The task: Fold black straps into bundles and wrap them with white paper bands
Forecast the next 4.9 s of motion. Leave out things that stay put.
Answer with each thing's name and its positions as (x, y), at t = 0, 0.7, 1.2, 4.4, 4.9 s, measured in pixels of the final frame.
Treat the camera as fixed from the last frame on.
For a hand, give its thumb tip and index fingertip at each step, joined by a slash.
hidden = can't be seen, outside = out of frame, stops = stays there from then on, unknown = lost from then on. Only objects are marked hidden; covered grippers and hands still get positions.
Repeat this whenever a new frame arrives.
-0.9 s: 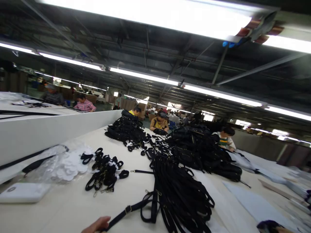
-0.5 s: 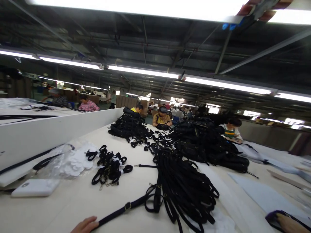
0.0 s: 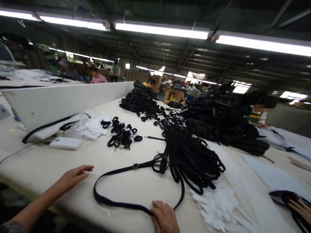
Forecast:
black strap with metal clasps: hidden (131, 188) (144, 198) (123, 187) (127, 193)
left hand: (91, 167)/(92, 164) (112, 172)/(115, 167) (133, 163)/(133, 161) (83, 164)/(84, 158) unknown

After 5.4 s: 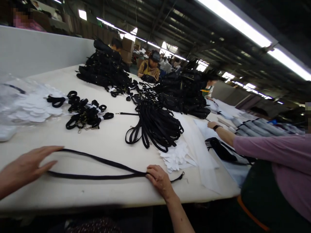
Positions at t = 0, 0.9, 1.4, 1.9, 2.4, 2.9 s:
black strap with metal clasps: (109, 170) (113, 164) (108, 165) (112, 166) (114, 171) (109, 169)
left hand: (58, 161)/(64, 148) (107, 164)/(112, 160) (104, 166)/(110, 159) (113, 169)/(120, 162) (111, 172)/(117, 169) (101, 170)/(108, 162)

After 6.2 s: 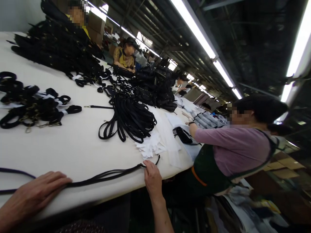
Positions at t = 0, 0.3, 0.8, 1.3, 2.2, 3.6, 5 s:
black strap with metal clasps: (82, 183) (77, 183) (77, 180) (75, 159) (68, 164) (61, 167) (51, 166)
right hand: (147, 169)/(143, 162) (149, 169)/(142, 162) (147, 172)/(141, 161) (122, 172)/(119, 175) (80, 163)/(81, 164) (89, 166)/(88, 165) (92, 161)/(87, 161)

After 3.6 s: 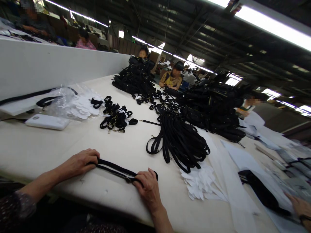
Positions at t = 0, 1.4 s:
left hand: (96, 164)/(95, 166) (87, 161)/(87, 160)

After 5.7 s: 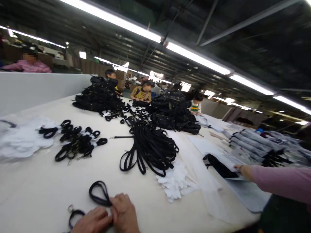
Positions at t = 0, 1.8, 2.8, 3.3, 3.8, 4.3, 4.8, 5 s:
black strap with metal clasps: (99, 199) hidden hidden (104, 215) (85, 217) (84, 215) (88, 212) (88, 213)

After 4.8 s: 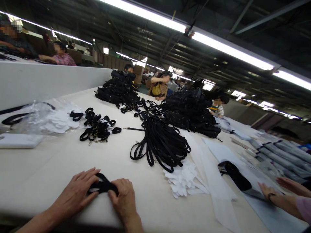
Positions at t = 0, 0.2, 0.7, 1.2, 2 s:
right hand: (110, 191)/(111, 185) (114, 188)/(111, 185) (117, 185)/(113, 183) (116, 186)/(113, 182) (114, 189)/(113, 188)

